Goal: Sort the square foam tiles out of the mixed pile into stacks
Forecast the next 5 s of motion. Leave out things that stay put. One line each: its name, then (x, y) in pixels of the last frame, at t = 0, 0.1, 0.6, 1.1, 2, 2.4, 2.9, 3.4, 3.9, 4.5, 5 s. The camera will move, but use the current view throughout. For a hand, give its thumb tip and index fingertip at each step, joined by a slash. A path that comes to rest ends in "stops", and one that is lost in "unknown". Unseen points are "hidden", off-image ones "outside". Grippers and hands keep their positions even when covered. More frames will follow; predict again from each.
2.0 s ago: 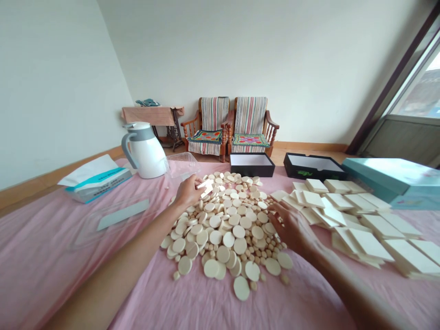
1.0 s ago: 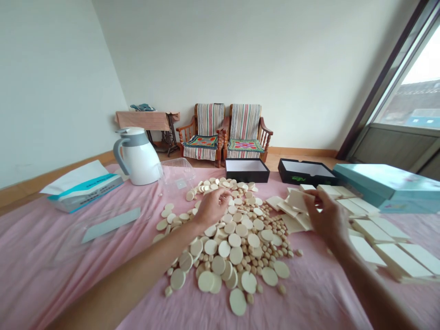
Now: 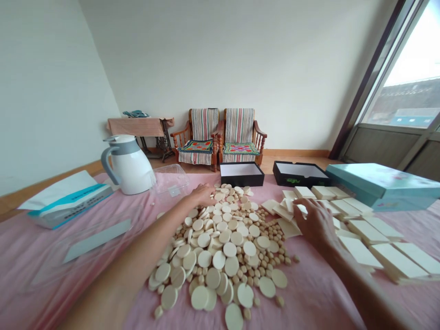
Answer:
left hand: (219, 204)/(216, 198) (215, 208)/(216, 200) (216, 189)/(217, 189) (223, 195)/(223, 193) (241, 205)/(239, 200) (242, 205)/(245, 206) (255, 194)/(253, 193) (247, 207)/(246, 211) (259, 210)/(260, 202) (267, 211)/(264, 210) (268, 231)/(272, 227)
right hand: (296, 206)/(293, 204) (295, 207)/(292, 205) (292, 207)/(289, 206) (291, 208)/(287, 207) (288, 210)/(285, 212) (287, 210)/(284, 213) (287, 208)/(284, 213) (287, 210)/(284, 215) (279, 214)/(272, 212) (273, 207)/(272, 207) (270, 201)/(263, 203)

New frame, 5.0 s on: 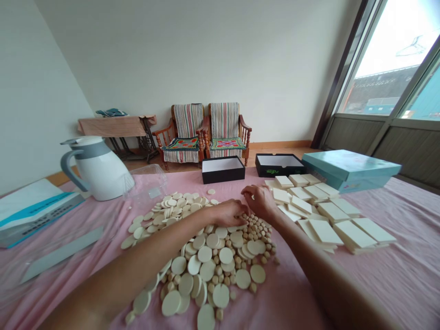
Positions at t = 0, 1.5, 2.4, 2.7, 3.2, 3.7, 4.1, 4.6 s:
pile of cream round discs and wooden beads: (201, 247) (201, 253) (195, 261) (191, 263) (199, 257) (196, 260) (183, 257) (186, 260)
left hand: (246, 223)/(250, 218) (193, 197)/(192, 202) (201, 223)/(206, 222) (194, 227)/(200, 224) (233, 218)/(235, 214) (227, 247)/(226, 226) (230, 319)/(233, 273) (203, 257)/(206, 240)
right hand: (248, 194)/(242, 196) (195, 207)/(195, 208) (217, 227)/(212, 233) (217, 236)/(209, 240) (243, 209)/(241, 214) (243, 218)/(239, 213) (240, 262)/(225, 230) (215, 248)/(203, 229)

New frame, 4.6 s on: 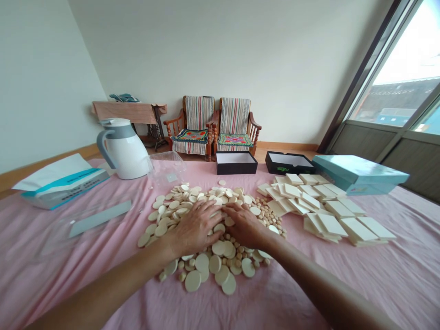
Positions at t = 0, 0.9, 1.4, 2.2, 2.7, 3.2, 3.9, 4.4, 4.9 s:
pile of cream round discs and wooden beads: (206, 233) (207, 233) (206, 227) (200, 226) (200, 228) (198, 227) (195, 227) stops
bunch of cream square foam tiles: (289, 195) (289, 195) (290, 194) (285, 194) (283, 195) (294, 189) (300, 192) stops
left hand: (222, 232)/(224, 219) (201, 208)/(203, 194) (287, 259)/(283, 246) (283, 239)/(284, 230) (255, 221)/(255, 219) (253, 212)/(251, 212) (273, 218)/(275, 205) (270, 210)/(269, 202) (265, 205)/(263, 204)
right hand: (231, 226)/(220, 210) (248, 201)/(239, 199) (280, 211)/(259, 192) (281, 205)/(272, 190) (274, 204)/(269, 189) (298, 197)/(296, 183) (283, 203)/(275, 199) (287, 199)/(279, 194) (291, 201)/(282, 198)

